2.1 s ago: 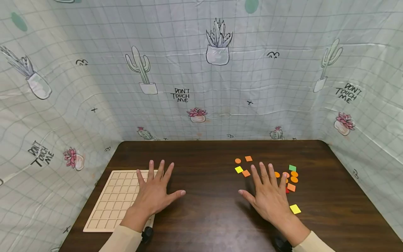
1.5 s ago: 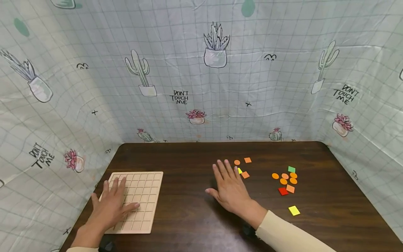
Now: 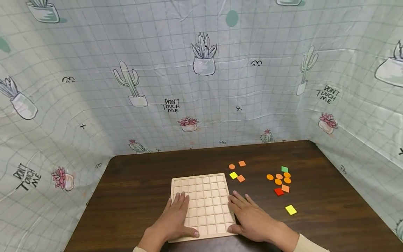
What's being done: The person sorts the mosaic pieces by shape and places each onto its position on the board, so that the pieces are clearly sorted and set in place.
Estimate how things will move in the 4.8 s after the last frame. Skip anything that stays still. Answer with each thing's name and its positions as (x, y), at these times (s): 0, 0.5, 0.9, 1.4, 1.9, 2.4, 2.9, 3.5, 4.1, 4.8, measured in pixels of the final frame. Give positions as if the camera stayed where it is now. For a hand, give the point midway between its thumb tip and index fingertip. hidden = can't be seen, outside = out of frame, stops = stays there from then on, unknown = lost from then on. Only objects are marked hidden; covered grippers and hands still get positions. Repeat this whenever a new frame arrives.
wooden grid board: (201, 205) (211, 203) (207, 203) stops
left hand: (195, 212) (203, 210) (183, 207) unknown
right hand: (227, 213) (233, 209) (231, 208) (230, 207) (230, 207) (230, 207) (230, 208) (231, 209) (269, 205) (288, 208)

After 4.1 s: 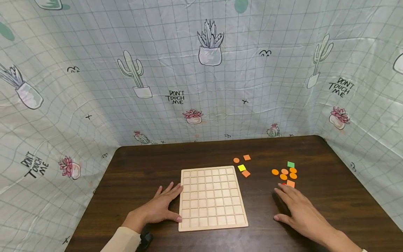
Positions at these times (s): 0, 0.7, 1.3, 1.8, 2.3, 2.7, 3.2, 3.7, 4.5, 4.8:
yellow square tile: (295, 206) (295, 206) (289, 201) (289, 202) (281, 189) (262, 179) (228, 175) (200, 180) (189, 189) (187, 192)
right hand: (273, 201) (293, 204) (287, 201) (287, 202) (280, 188) (263, 179) (230, 176) (202, 180) (193, 188) (191, 192)

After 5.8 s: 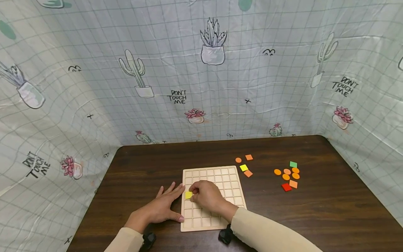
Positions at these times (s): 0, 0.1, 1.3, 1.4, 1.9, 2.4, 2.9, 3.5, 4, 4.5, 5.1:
right hand: (192, 195) (192, 195) (192, 193) (192, 192) (195, 188) (211, 179) (232, 171) (246, 168) (249, 173) stops

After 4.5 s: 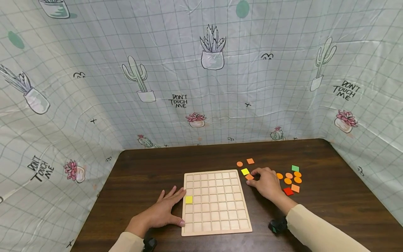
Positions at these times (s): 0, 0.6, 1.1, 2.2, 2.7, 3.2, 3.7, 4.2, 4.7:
orange square tile: (249, 177) (249, 179) (251, 176) (234, 181) (221, 185) (209, 190) (201, 195) (197, 198) (197, 199)
right hand: (250, 178) (250, 178) (252, 174) (236, 179) (223, 184) (212, 190) (204, 195) (201, 197) (200, 198)

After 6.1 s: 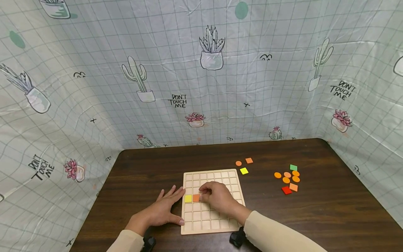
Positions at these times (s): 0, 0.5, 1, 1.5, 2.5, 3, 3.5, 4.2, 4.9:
right hand: (201, 194) (202, 192) (202, 193) (222, 181) (245, 168) (244, 170) (246, 171) (249, 167) (244, 169)

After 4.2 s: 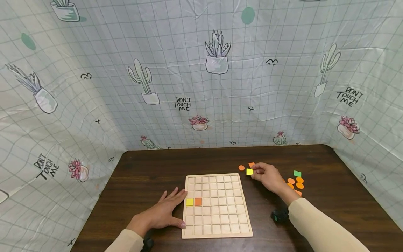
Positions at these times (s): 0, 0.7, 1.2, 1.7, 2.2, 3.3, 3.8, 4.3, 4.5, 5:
yellow square tile: (250, 172) (245, 174) (239, 178) (230, 182) (218, 187) (207, 199) stops
right hand: (252, 171) (247, 173) (241, 178) (233, 181) (222, 187) (210, 198) stops

